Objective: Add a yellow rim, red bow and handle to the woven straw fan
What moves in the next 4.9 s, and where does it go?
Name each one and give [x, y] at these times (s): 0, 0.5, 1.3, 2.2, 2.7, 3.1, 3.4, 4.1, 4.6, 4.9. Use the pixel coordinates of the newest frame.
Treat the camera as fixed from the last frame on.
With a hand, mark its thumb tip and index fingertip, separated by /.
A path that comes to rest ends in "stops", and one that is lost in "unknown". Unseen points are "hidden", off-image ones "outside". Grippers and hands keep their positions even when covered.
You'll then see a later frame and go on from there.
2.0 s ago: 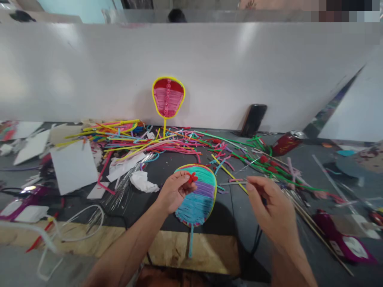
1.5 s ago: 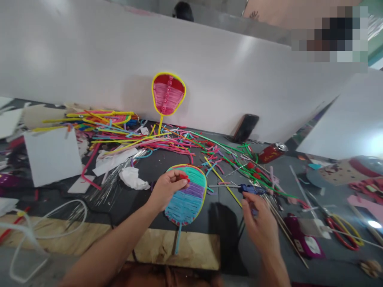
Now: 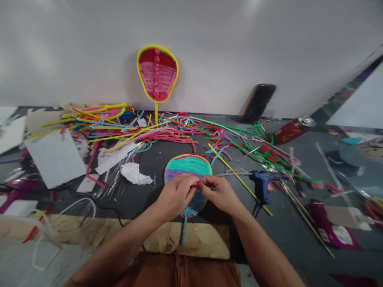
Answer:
small red pipe-cleaner bow: [198, 185] [196, 185] [197, 190] [197, 190] [197, 191] [197, 190] [196, 191] [187, 183] [182, 180] [182, 178]
left hand: [193, 188]/[199, 185] [197, 184]/[186, 171] [199, 192]/[186, 178] [196, 193]/[188, 175] [199, 193]/[189, 175] [199, 192]/[188, 176] [198, 190]/[187, 176] [188, 184]/[186, 175] [183, 186]/[183, 176] [181, 183]/[183, 176]
right hand: [201, 187]/[203, 194] [204, 182]/[200, 181] [202, 189]/[198, 192] [201, 186]/[198, 189] [202, 187]/[196, 189] [204, 186]/[197, 191] [204, 188]/[196, 191] [236, 175]/[230, 171] [272, 203]/[271, 196] [258, 198]/[266, 193]

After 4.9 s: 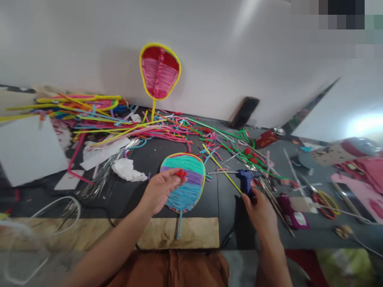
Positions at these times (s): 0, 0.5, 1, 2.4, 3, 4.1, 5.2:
small red pipe-cleaner bow: [181, 174] [171, 171] [173, 170] [179, 177] [175, 173] [185, 158] [185, 156]
blue hot glue gun: [246, 180] [248, 179] [287, 193] [211, 198] [218, 200] [240, 185] [240, 182]
left hand: [181, 178]/[181, 172] [177, 176]/[173, 168] [177, 175]/[176, 170] [180, 179]/[181, 175] [176, 176]/[176, 172] [182, 160]/[185, 154] [175, 161]/[183, 157]
right hand: [243, 192]/[248, 189] [244, 186]/[249, 185] [273, 187]/[270, 180] [197, 205]/[197, 208] [205, 205]/[204, 209] [238, 187]/[246, 181] [230, 171]/[227, 168]

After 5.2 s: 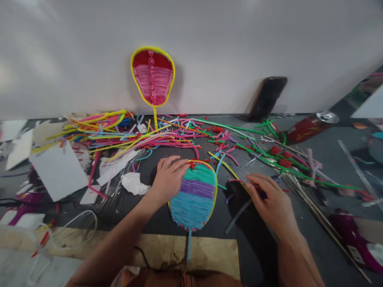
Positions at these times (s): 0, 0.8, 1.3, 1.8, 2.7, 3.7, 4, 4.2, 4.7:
teal, purple and blue woven fan: [193, 195] [193, 195] [193, 195] [193, 195] [194, 213] [192, 218] [191, 219] [192, 217] [195, 217]
small red pipe-cleaner bow: [192, 165] [193, 165] [192, 165] [192, 165] [195, 183] [190, 183] [192, 187] [193, 186] [200, 185]
left hand: [180, 172]/[190, 165] [192, 178]/[196, 169] [192, 178]/[193, 168] [182, 167]/[181, 158] [184, 190]/[185, 178] [189, 191]/[194, 174] [186, 190]/[195, 176] [181, 180]/[193, 165] [176, 226]/[190, 192]
right hand: [248, 184]/[245, 178] [246, 184]/[242, 180] [246, 184]/[242, 180] [247, 184]/[242, 181] [200, 190]/[203, 168] [199, 194]/[200, 169] [198, 197]/[200, 170] [199, 195]/[202, 169] [203, 193]/[203, 169]

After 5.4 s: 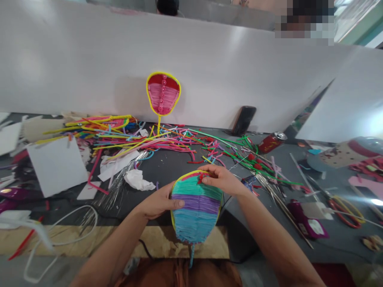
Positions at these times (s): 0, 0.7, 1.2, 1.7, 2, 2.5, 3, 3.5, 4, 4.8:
teal, purple and blue woven fan: [196, 206] [196, 207] [186, 201] [196, 179] [196, 187] [199, 185] [198, 186] [196, 189] [197, 187] [187, 175]
small red pipe-cleaner bow: [201, 179] [201, 179] [184, 172] [206, 152] [209, 162] [215, 164] [215, 170] [214, 172] [216, 172] [193, 150]
left hand: [186, 205]/[193, 184] [186, 207]/[193, 185] [172, 195]/[176, 185] [193, 209]/[192, 200] [190, 214]/[189, 211] [191, 216]/[190, 204] [178, 194]/[179, 195] [182, 205]/[185, 185] [171, 212]/[180, 193] [164, 194]/[165, 194]
right hand: [201, 180]/[197, 172] [201, 182]/[198, 177] [208, 194]/[199, 185] [222, 184]/[212, 169] [226, 168]/[218, 159] [217, 171]/[212, 162] [212, 174]/[209, 168] [210, 175]/[208, 169] [213, 174]/[211, 170] [218, 167]/[208, 171]

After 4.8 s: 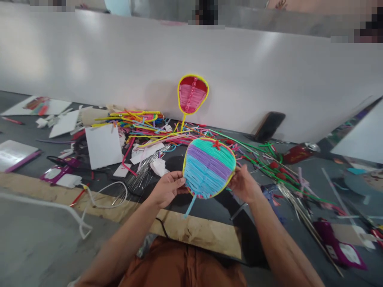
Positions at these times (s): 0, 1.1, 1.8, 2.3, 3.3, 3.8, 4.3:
teal, purple and blue woven fan: [208, 167] [203, 161] [203, 162] [204, 164] [202, 202] stops
small red pipe-cleaner bow: [216, 145] [207, 138] [208, 139] [214, 143] [226, 202] stops
yellow pipe cleaner: hidden hidden hidden hidden [253, 188] [254, 181] [273, 151]
left hand: [188, 179]/[186, 181] [193, 183]/[189, 178] [192, 182]/[191, 179] [192, 184]/[188, 180] [190, 194]/[186, 189] [182, 190]/[190, 179] [184, 186]/[193, 173]
right hand: [240, 164]/[229, 167] [212, 186]/[212, 180] [212, 186]/[211, 183] [206, 192]/[204, 185] [245, 175]/[244, 176] [250, 161]/[248, 162] [272, 130]/[270, 127]

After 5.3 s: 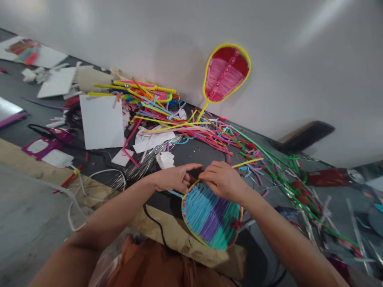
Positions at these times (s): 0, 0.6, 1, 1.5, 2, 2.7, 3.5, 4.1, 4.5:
teal, purple and blue woven fan: [212, 215] [213, 211] [215, 209] [217, 209] [220, 208] [230, 226] [214, 209] stops
small red pipe-cleaner bow: [237, 225] [240, 221] [243, 221] [244, 223] [249, 223] [259, 248] [223, 242] [219, 238] [220, 235]
yellow pipe cleaner: [224, 170] [220, 183] [225, 183] [228, 183] [233, 182] [241, 194] [228, 183] [228, 174] [229, 176]
left hand: [192, 196]/[203, 169] [193, 193]/[203, 181] [197, 191]/[203, 180] [200, 191]/[203, 179] [199, 193]/[204, 176] [206, 206]/[211, 191] [209, 174]/[202, 167] [205, 174]/[201, 169] [207, 177]/[204, 167]
right hand: [203, 179]/[200, 180] [226, 185]/[218, 183] [238, 187]/[228, 185] [241, 191]/[231, 185] [246, 188]/[237, 183] [261, 207]/[254, 199] [245, 210]/[243, 209] [251, 185]/[246, 181] [214, 171]/[206, 171]

